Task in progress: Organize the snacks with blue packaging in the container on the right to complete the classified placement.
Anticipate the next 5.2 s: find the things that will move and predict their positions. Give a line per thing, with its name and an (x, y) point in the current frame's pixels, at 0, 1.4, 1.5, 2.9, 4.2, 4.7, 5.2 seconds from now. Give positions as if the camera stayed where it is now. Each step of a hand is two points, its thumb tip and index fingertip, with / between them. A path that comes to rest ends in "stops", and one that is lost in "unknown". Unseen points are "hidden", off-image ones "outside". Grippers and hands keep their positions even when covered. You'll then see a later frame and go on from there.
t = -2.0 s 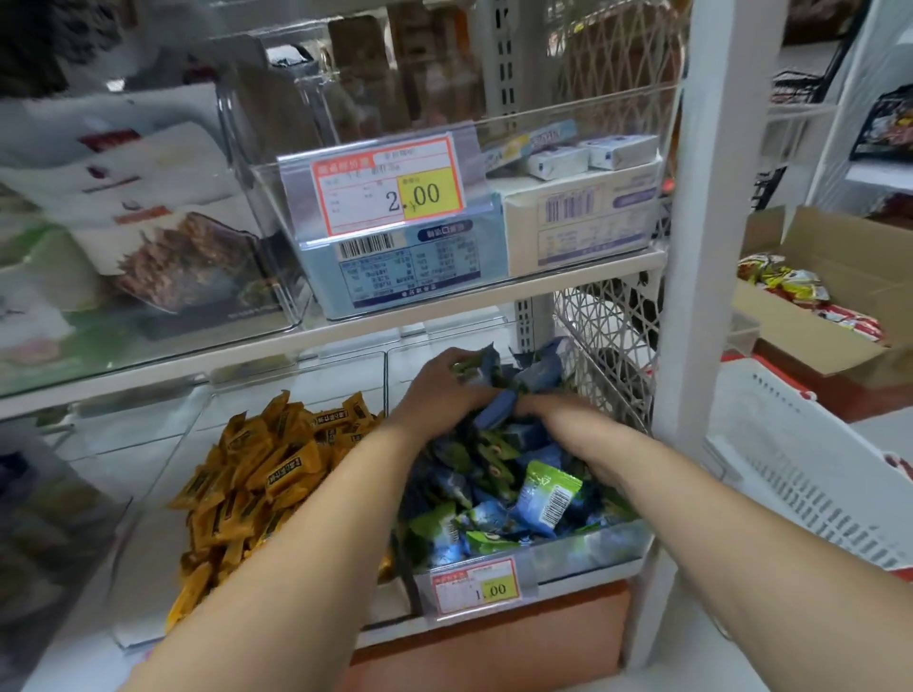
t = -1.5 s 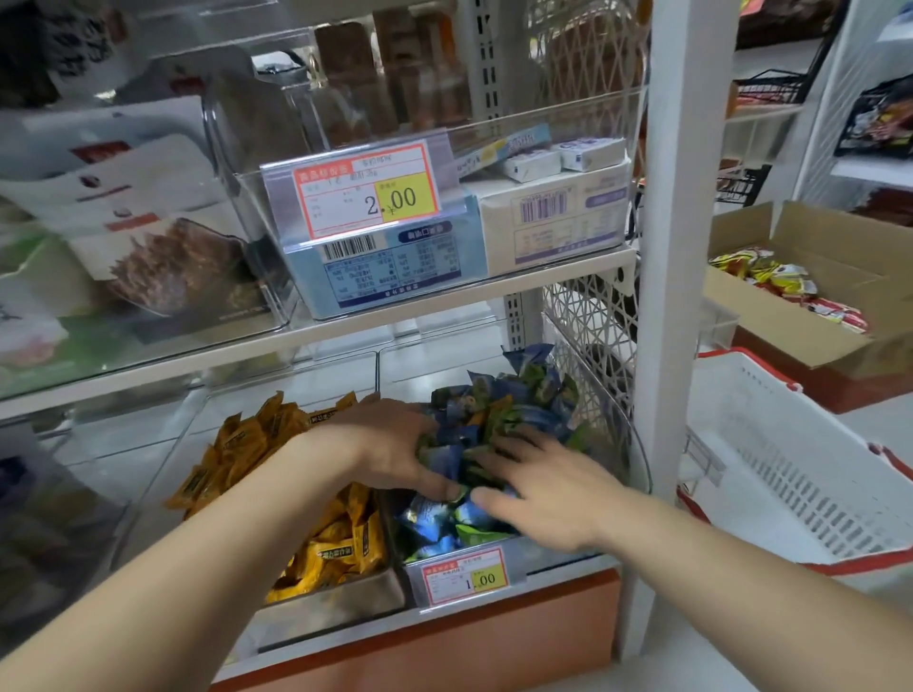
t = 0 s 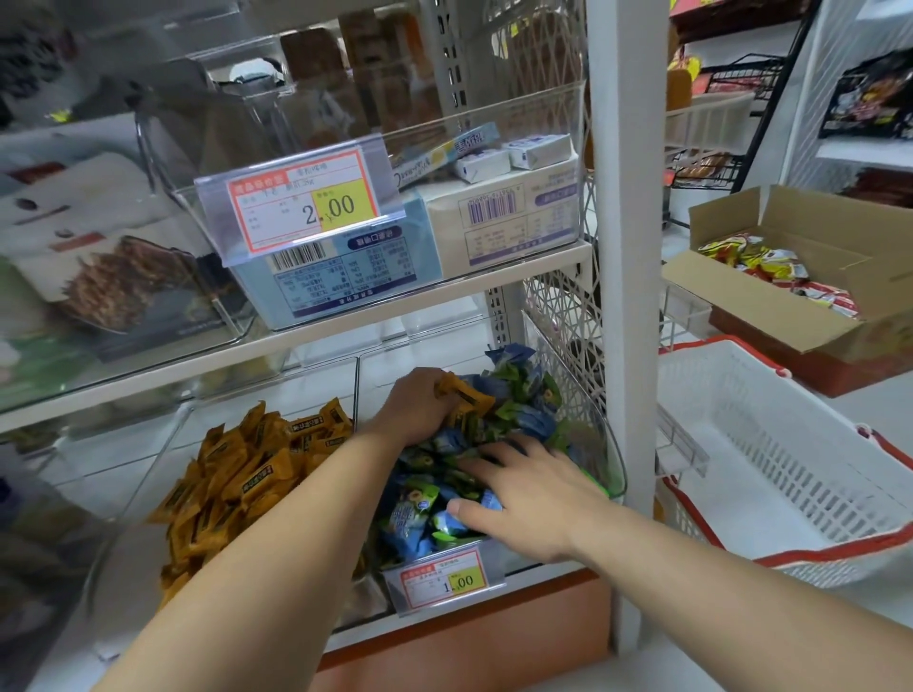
orange snack packet: (465, 394) (218, 465) (221, 472) hidden hidden hidden hidden
left hand: (454, 397)/(454, 406) (210, 470)/(203, 484) (209, 481)/(193, 466) (494, 385)/(491, 372) (508, 406)/(493, 391) (508, 416)/(505, 407) (475, 375)/(465, 375)
right hand: (450, 500)/(456, 460) (271, 465)/(271, 437) (292, 478)/(292, 466) (483, 475)/(506, 422) (487, 474)/(496, 439) (487, 475)/(501, 450) (485, 475)/(500, 449)

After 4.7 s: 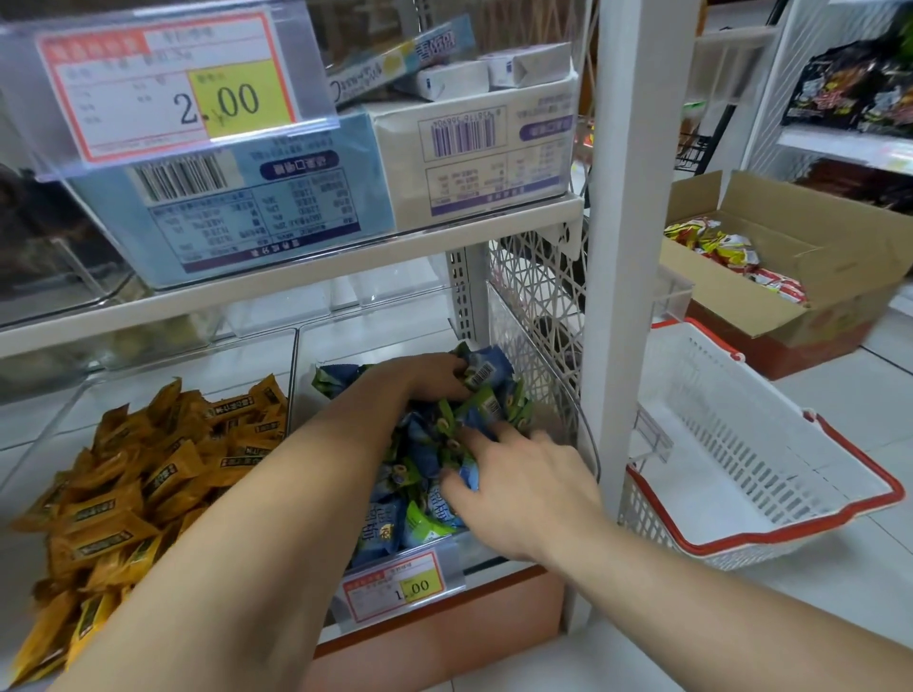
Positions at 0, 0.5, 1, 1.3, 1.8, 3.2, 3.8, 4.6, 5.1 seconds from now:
pile of blue and green snack packets: (435, 442) (414, 449) (405, 469) (408, 482) (397, 476) (411, 452) (432, 468) (408, 495) (418, 458)
orange snack packet: hidden (418, 331) (384, 371) (407, 410) (364, 362) hidden hidden hidden hidden
orange snack packet: hidden hidden hidden hidden hidden hidden (428, 391) (367, 394) (201, 425)
left hand: (468, 398)/(466, 388) (435, 353)/(423, 352) (410, 390)/(413, 384) (418, 429)/(433, 372) (387, 380)/(383, 356) (429, 484)/(432, 416) (408, 473)/(379, 469) (325, 394)/(349, 371) (231, 426)/(207, 392)
right hand: (445, 468)/(461, 438) (442, 469)/(460, 437) (406, 464)/(407, 400) (450, 465)/(439, 452) (428, 413)/(416, 385) (425, 414)/(410, 384) (428, 410)/(445, 396) (390, 405)/(384, 381) (443, 398)/(459, 361)

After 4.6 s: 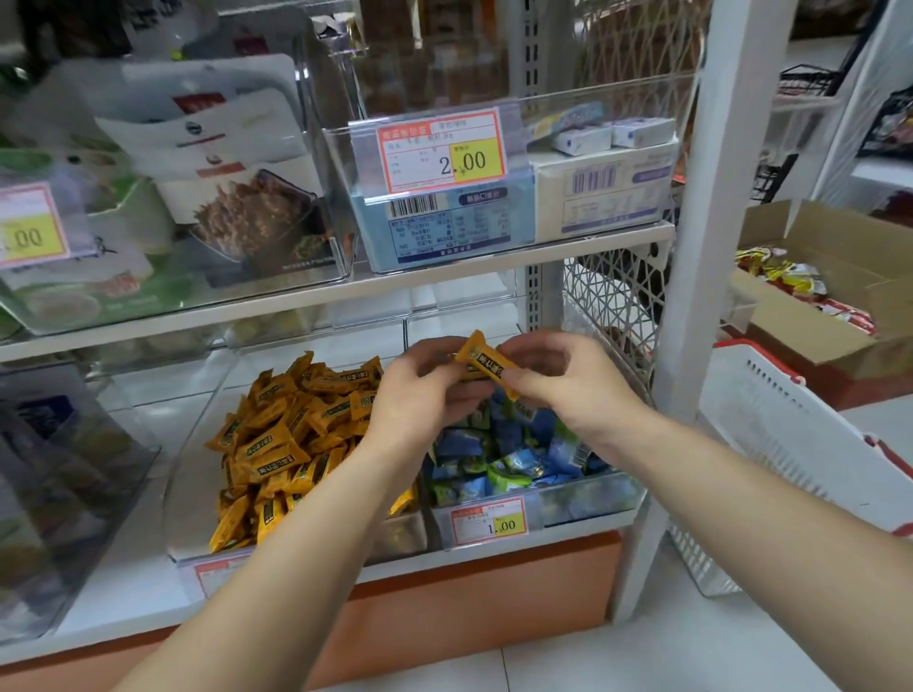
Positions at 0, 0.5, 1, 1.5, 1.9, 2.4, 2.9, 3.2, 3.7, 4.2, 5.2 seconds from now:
pile of blue and green snack packets: (514, 442) (509, 426) (513, 409) (524, 426) (508, 432) (498, 443) (500, 440) (510, 430) (500, 440) (490, 419) (503, 407)
orange snack packet: (488, 362) (353, 380) (344, 401) stops
orange snack packet: hidden hidden hidden hidden hidden hidden (569, 396) (571, 397) (574, 399) (363, 386) hidden
left hand: (452, 362)/(471, 346) (372, 384)/(353, 357) (526, 439)/(510, 394) (492, 419)/(478, 405) (519, 368)/(521, 360) (573, 422)/(560, 405) (562, 369)/(532, 370) (574, 372)/(562, 380) (578, 395)/(570, 377) (372, 390)/(376, 376) (624, 489)/(609, 447)
right hand: (502, 374)/(501, 354) (536, 377)/(547, 350) (506, 399)/(518, 393) (511, 356)/(511, 348) (514, 456)/(537, 416) (526, 458)/(534, 414) (525, 458)/(536, 422) (526, 459)/(537, 427) (525, 459)/(532, 428) (528, 448)/(529, 399) (626, 447)/(667, 406)

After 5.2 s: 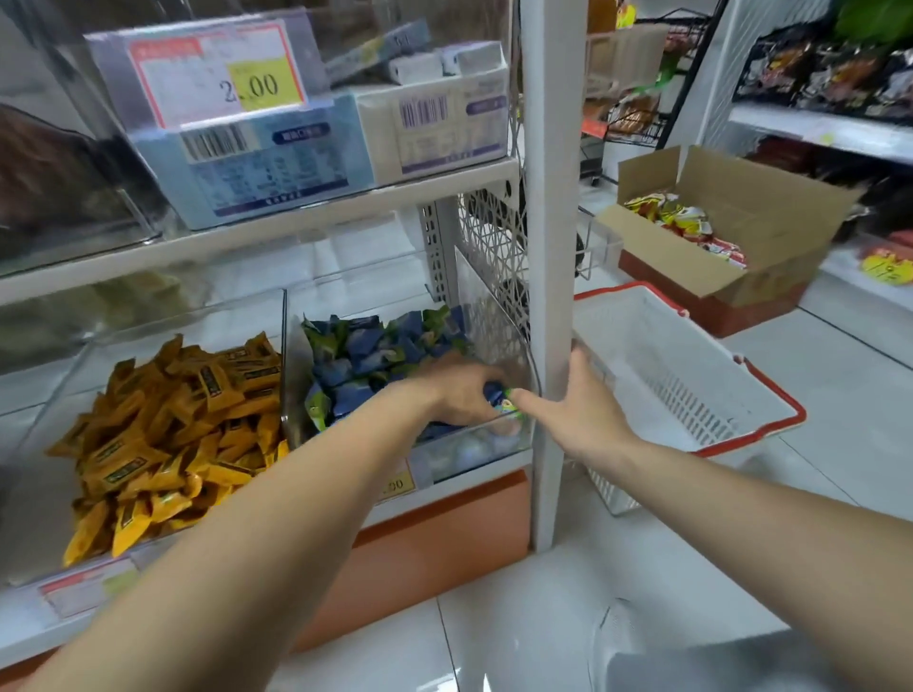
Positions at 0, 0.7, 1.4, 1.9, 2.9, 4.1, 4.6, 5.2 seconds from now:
pile of blue and green snack packets: (399, 368) (409, 403) (412, 390) (395, 373) (391, 401) (368, 362) stops
orange snack packet: hidden (462, 407) (400, 366) (357, 381) (371, 329) (254, 375) stops
left hand: (517, 431)/(507, 394) (436, 355)/(471, 341) (395, 368)/(396, 364) (363, 387)/(366, 369) (373, 325)/(379, 308) (380, 416)/(379, 409) (380, 413)/(376, 410) (378, 411)/(373, 414)
right hand: (512, 391)/(552, 347) (525, 383)/(551, 337) (549, 388)/(562, 389) (445, 396)/(449, 393) (389, 336)/(395, 313) (399, 413)/(399, 404) (400, 375)/(432, 376) (414, 437)/(410, 372)

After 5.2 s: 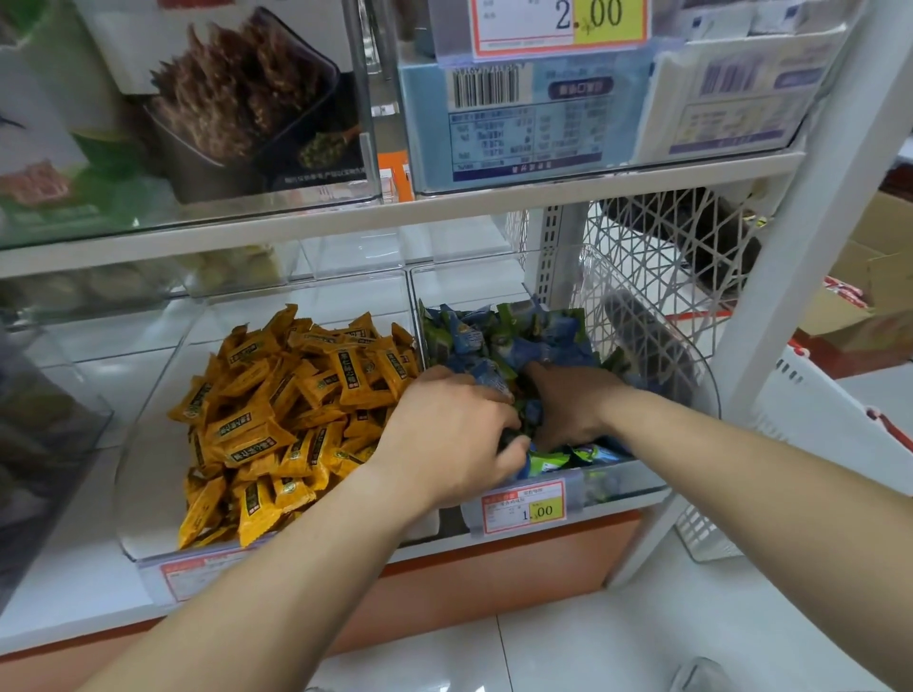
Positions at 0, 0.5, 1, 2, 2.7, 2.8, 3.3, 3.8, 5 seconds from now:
pile of blue and green snack packets: (514, 371) (529, 370) (555, 397) (540, 398) (535, 387) (535, 387) (522, 397) (519, 381) (540, 400)
orange snack packet: hidden hidden (530, 366) (405, 320) hidden hidden hidden hidden hidden
orange snack packet: hidden hidden hidden (481, 413) (472, 442) (465, 413) (366, 360) hidden hidden
left hand: (530, 427)/(507, 425) (533, 429)/(511, 420) (542, 399)/(502, 375) (418, 333)/(403, 308) (446, 391)/(437, 357) (463, 406)/(448, 353) (388, 355)/(369, 324) (479, 404)/(454, 352) (469, 402)/(456, 359)
right hand: (531, 453)/(521, 379) (517, 434)/(500, 384) (535, 352)/(524, 346) (545, 324)/(531, 330) (452, 426)/(461, 421) (448, 385)/(460, 387) (515, 397)/(505, 384) (495, 448)/(476, 385) (531, 351)/(521, 339)

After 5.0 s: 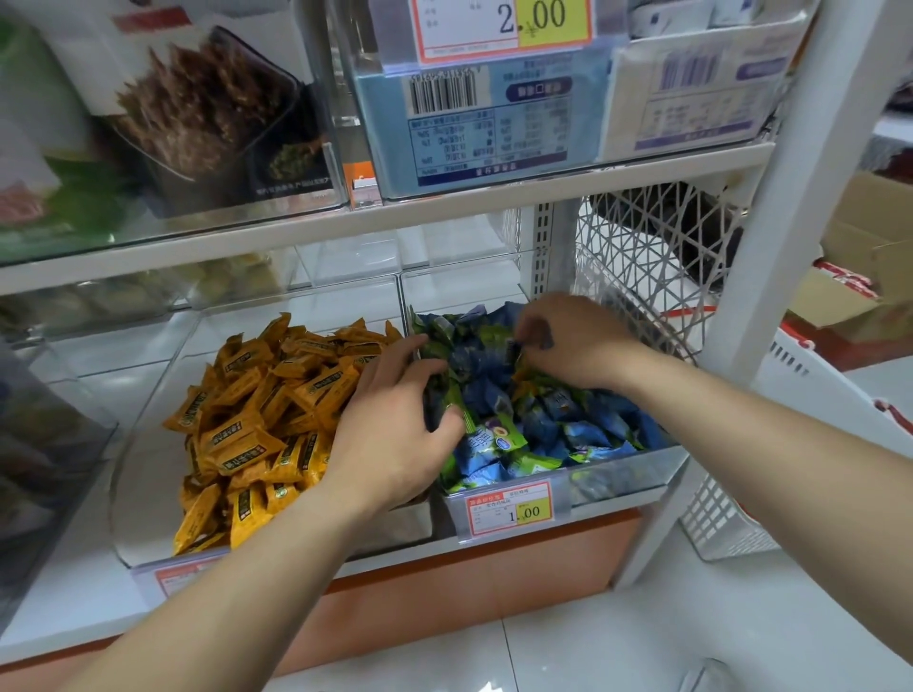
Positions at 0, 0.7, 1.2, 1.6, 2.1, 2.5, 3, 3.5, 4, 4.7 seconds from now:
pile of blue and green snack packets: (521, 399) (519, 406) (519, 406) (519, 406) (511, 412) (502, 390) (507, 376) (524, 371) (523, 374) (531, 376)
orange snack packet: (525, 368) (529, 349) (497, 312) (532, 307) (409, 322) hidden hidden hidden hidden hidden
left hand: (457, 403)/(445, 362) (461, 402)/(447, 361) (486, 344)/(452, 286) (493, 368)/(454, 315) (411, 339)/(416, 294) (449, 393)/(446, 350) (490, 430)/(485, 410) (526, 419)/(508, 410) (503, 415)/(505, 435) (519, 386)/(510, 393)
right hand: (522, 351)/(511, 340) (518, 364)/(524, 350) (480, 308)/(489, 318) (531, 280)/(527, 294) (478, 327)/(466, 321) (503, 421)/(478, 412) (513, 444)/(486, 431) (554, 400)/(562, 417) (537, 434)/(530, 424) (539, 412)/(526, 407)

